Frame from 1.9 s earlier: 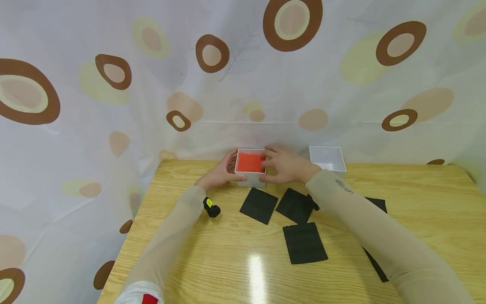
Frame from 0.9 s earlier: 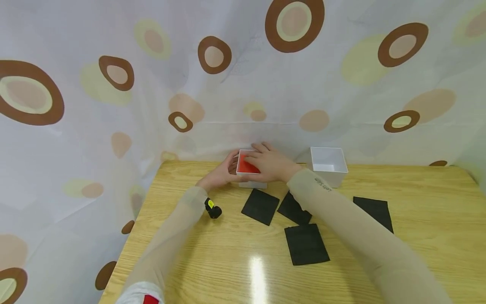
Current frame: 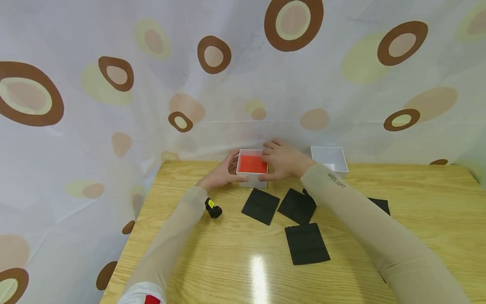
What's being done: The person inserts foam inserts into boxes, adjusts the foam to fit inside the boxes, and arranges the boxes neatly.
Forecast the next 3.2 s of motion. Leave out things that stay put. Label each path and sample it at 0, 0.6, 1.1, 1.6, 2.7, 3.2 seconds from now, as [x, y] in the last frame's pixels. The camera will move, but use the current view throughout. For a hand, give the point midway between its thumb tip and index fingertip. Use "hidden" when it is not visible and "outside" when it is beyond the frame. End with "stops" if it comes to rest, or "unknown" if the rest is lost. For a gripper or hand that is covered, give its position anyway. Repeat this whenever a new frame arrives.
right hand: [267, 168] [273, 167] [268, 170] [263, 169] [246, 176] [250, 174]

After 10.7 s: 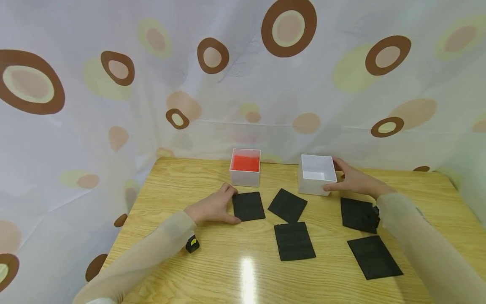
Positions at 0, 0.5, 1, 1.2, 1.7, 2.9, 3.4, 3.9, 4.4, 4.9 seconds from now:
black foam square: [248, 206] [247, 207] [255, 201] [266, 194] [302, 169] [318, 168] [318, 168] [319, 168] stops
left hand: [245, 205] [245, 207] [251, 201] [261, 193] [295, 170] [313, 168] [313, 173] [314, 172] [323, 180] [324, 182]

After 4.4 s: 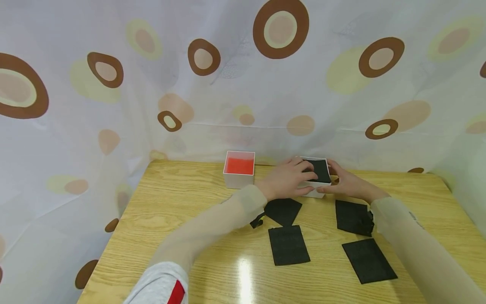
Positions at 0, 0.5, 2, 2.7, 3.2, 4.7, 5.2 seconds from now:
left hand: [317, 182] [319, 184] [323, 184] [311, 177] [310, 185] [284, 204] [282, 205]

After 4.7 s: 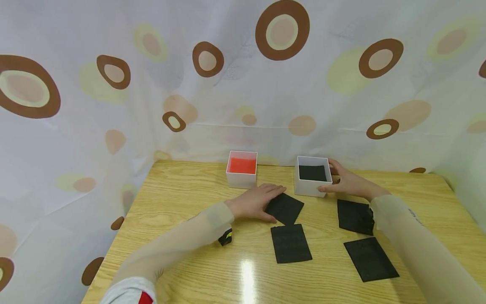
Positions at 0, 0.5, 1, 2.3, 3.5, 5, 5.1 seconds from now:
black foam square: [285, 209] [283, 209] [281, 210] [284, 197] [315, 169] stops
left hand: [286, 203] [284, 204] [279, 203] [281, 197] [315, 171] [313, 186] [312, 185]

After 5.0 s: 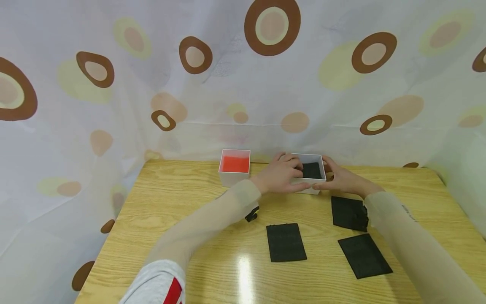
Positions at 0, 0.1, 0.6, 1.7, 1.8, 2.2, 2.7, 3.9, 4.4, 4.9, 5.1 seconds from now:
left hand: [307, 184] [306, 183] [316, 182] [324, 178] [323, 180] [307, 181] [319, 182] [301, 199] [285, 229] [281, 237] [282, 239]

